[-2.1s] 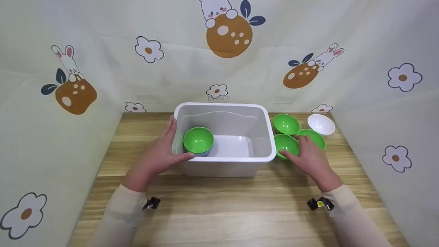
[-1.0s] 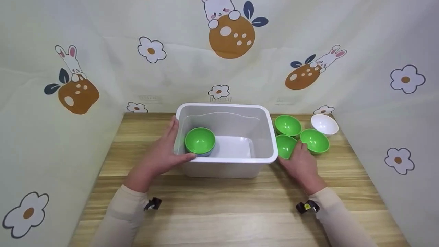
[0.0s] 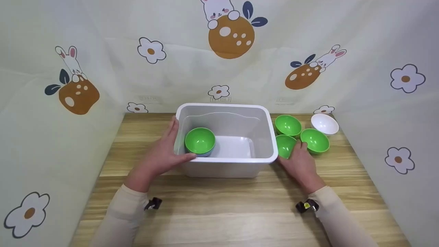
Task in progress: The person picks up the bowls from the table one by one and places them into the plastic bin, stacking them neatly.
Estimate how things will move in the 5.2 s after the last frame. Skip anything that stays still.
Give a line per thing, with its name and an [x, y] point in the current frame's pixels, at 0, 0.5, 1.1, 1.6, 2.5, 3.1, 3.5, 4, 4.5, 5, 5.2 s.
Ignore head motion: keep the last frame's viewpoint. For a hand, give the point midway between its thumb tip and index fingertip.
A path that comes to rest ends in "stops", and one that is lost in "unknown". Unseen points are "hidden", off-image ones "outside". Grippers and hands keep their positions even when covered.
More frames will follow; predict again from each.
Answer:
green plastic bowl: [286, 146] [285, 145] [288, 140] [295, 134] [296, 127] [290, 120] [284, 118] [274, 116] [263, 116] [252, 118] [249, 117]
right hand: [285, 150] [283, 147] [288, 142] [293, 136] [293, 129] [288, 122] [283, 119] [272, 119] [261, 120] [250, 121] [248, 120]

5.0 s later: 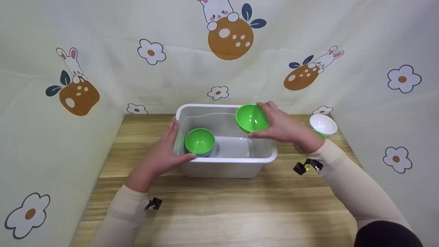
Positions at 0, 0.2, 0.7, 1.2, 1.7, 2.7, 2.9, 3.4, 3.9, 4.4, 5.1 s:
green plastic bowl: [252, 119] [248, 118] [238, 118] [228, 117] [217, 120] [204, 131] [201, 134] [199, 137] stops
right hand: [250, 122] [247, 121] [236, 121] [225, 121] [215, 123] [201, 134] [200, 137] [198, 140] [197, 142] [198, 142] [204, 136]

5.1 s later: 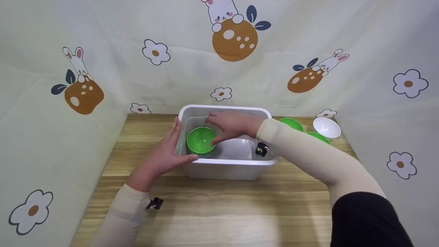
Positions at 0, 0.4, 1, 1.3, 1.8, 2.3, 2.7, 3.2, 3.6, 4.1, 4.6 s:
right hand: [206, 137] [230, 125] [283, 128] [302, 131] [317, 138] [318, 145] [316, 146] stops

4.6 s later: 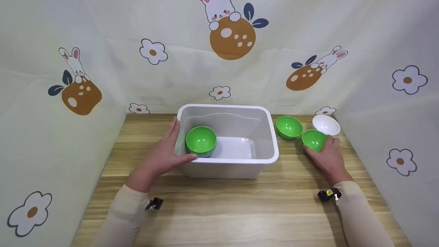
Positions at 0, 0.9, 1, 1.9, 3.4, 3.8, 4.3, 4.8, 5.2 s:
green plastic bowl: [315, 141] [313, 135] [312, 135] [307, 126] [289, 114] [278, 112] [262, 112] [252, 112] [243, 113]
right hand: [313, 144] [312, 138] [312, 137] [306, 128] [287, 115] [276, 113] [260, 114] [250, 115] [241, 115]

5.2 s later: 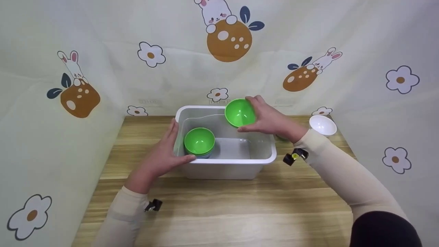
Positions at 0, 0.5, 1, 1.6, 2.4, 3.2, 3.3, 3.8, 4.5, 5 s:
green plastic bowl: [241, 113] [228, 117] [213, 119] [204, 125] [199, 132] [198, 138] stops
right hand: [239, 116] [226, 120] [212, 123] [203, 128] [198, 135] [196, 140] [197, 140] [196, 142] [197, 142] [201, 132]

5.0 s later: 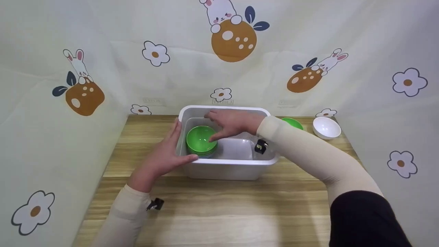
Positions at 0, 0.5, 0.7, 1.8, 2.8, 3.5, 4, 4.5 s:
right hand: [204, 132] [236, 116] [251, 116] [317, 124] [326, 128] [323, 128] stops

